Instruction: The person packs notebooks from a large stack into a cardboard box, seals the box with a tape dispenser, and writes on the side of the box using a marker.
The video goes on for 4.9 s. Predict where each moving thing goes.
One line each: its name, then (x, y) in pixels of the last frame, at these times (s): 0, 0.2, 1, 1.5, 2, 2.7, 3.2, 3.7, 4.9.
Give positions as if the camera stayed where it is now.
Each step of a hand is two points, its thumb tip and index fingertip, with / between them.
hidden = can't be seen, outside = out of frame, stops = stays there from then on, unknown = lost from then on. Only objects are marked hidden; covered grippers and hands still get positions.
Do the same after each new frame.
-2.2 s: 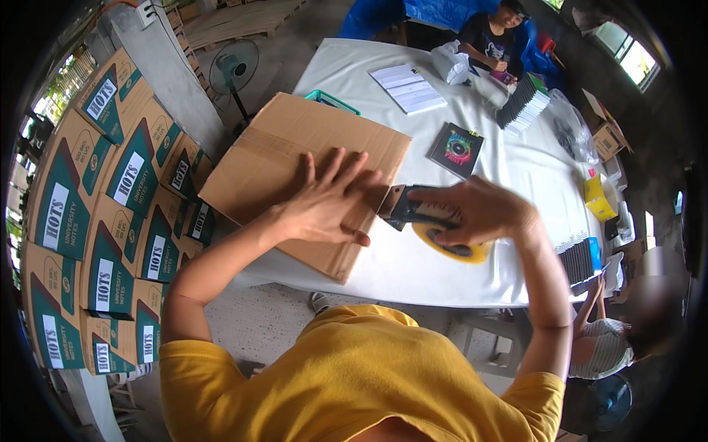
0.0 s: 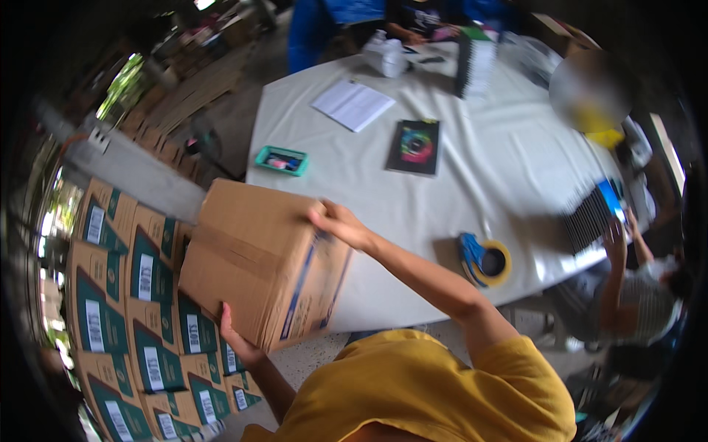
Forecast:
brown cardboard box: (263, 263) (246, 265) (251, 259) (265, 277) (265, 277) (265, 277) (265, 277) (273, 283) (277, 277)
green plastic basket: (281, 161) (281, 161) (338, 195) (418, 256) stops
pink and grey stamp: (279, 164) (279, 164) (279, 164) (279, 164) (404, 236) (408, 227) (412, 266) (306, 281) (388, 355)
blue-capped pen: hidden hidden (416, 260) (416, 260) (416, 260) (440, 236) (445, 263) (340, 261) hidden
left hand: (227, 310)/(228, 295) (205, 316)/(214, 305) (211, 322)/(201, 306) (269, 379)/(255, 320) (407, 247)/(395, 236) (418, 241)/(406, 225) (299, 344)/(249, 307) (207, 341)/(220, 316) (190, 385)/(157, 347)
right hand: (305, 220)/(310, 212) (323, 231)/(318, 239) (356, 233)/(355, 221) (462, 290)/(469, 268) (444, 267)/(446, 262) (437, 249)/(435, 248) (426, 265)/(418, 267) (329, 296)/(324, 257) (415, 355)/(371, 341)

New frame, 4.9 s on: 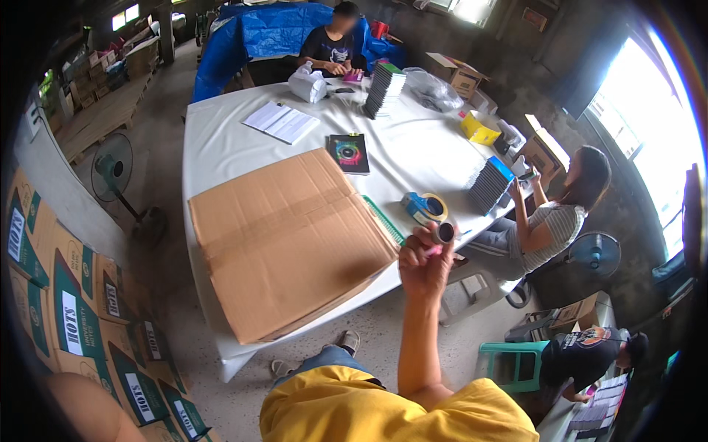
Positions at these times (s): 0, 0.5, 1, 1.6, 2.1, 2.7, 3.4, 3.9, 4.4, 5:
pink and grey stamp: (441, 236) (443, 263) (459, 273) (392, 267) (270, 241) (240, 232) (206, 221) (187, 226) (192, 222) (198, 218)
blue-capped pen: hidden hidden (505, 277) (410, 255) (277, 220) (182, 175) (168, 199) (262, 179) (231, 156) (221, 158)
left hand: (249, 395)/(190, 337) (236, 342)/(185, 258) (394, 317)/(326, 180) (295, 269)/(275, 217) (173, 271)/(165, 239) (231, 283)/(237, 263) (178, 230)/(155, 174) (176, 235)/(177, 207) (214, 209)/(200, 197) (211, 214)/(198, 199)
right hand: (458, 224)/(435, 221) (466, 255)/(446, 257) (487, 273)/(474, 264) (411, 256)/(399, 249) (260, 226)/(250, 223) (206, 178)/(209, 166) (169, 207)/(181, 193) (278, 141)/(258, 133) (199, 162)/(207, 177) (208, 179)/(216, 180)

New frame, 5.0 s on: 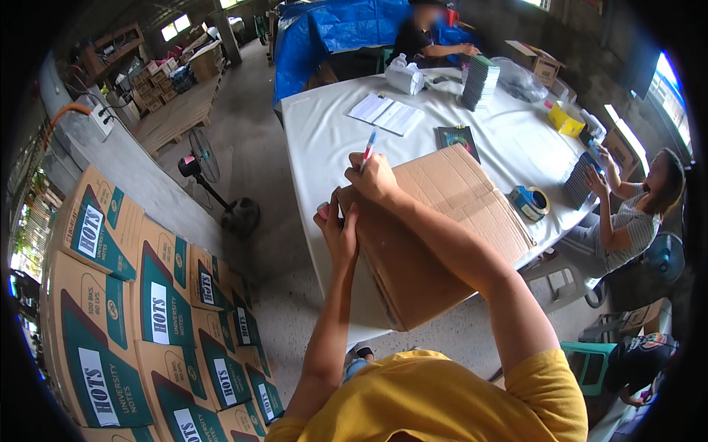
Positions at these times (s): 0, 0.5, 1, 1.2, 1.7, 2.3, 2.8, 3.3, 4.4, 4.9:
pink and grey stamp: (322, 209) (321, 209) (322, 210) (320, 211) (321, 210) (321, 211) (322, 210) (321, 211) (532, 345) (559, 360)
blue-capped pen: (367, 150) (375, 149) (375, 144) (368, 147) (370, 146) (381, 151) (383, 147) (380, 145) (567, 372) (560, 369)
left hand: (355, 206)/(335, 192) (354, 206)/(334, 191) (354, 206)/(335, 192) (352, 206)/(334, 191) (354, 206)/(336, 191) (353, 206)/(335, 191) (355, 206)/(336, 190) (353, 207)/(335, 191) (517, 366)/(555, 326) (553, 372)/(570, 349)
right hand: (350, 172)/(358, 173) (350, 164)/(361, 166) (352, 168)/(361, 169) (352, 169)/(358, 170) (353, 169)/(361, 170) (360, 173)/(365, 175) (365, 173)/(372, 174) (365, 173)/(368, 173) (561, 369)/(554, 346) (564, 360)/(558, 343)

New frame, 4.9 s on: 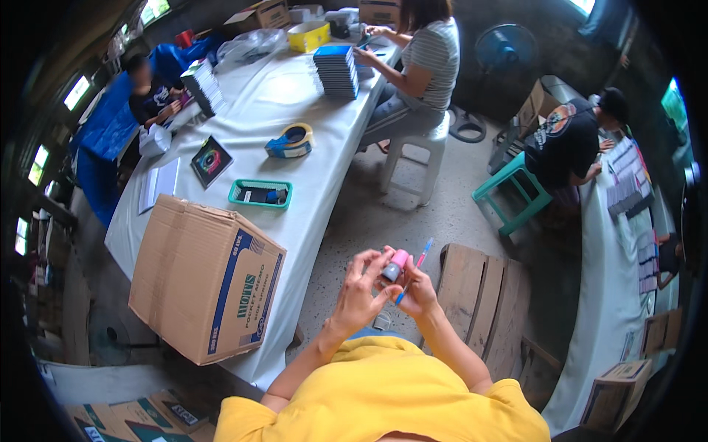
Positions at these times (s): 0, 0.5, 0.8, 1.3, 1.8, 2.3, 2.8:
pink and grey stamp: (395, 265) (348, 201) (288, 174) (282, 179) (277, 185) (272, 191) (261, 196)
blue-capped pen: (417, 265) (366, 197) (298, 153) (270, 206) (270, 209) (263, 181) (251, 194)
left hand: (391, 286)/(385, 253) (314, 232)/(300, 218) (297, 216)/(280, 207) (283, 222)/(259, 216) (281, 222)/(262, 218) (271, 199)/(265, 195) (262, 209)/(264, 207)
right hand: (411, 254)/(386, 247) (357, 187)/(346, 192) (290, 163)/(287, 167) (281, 204)/(277, 199) (281, 203)/(279, 204) (274, 191)/(271, 188) (263, 197)/(260, 195)

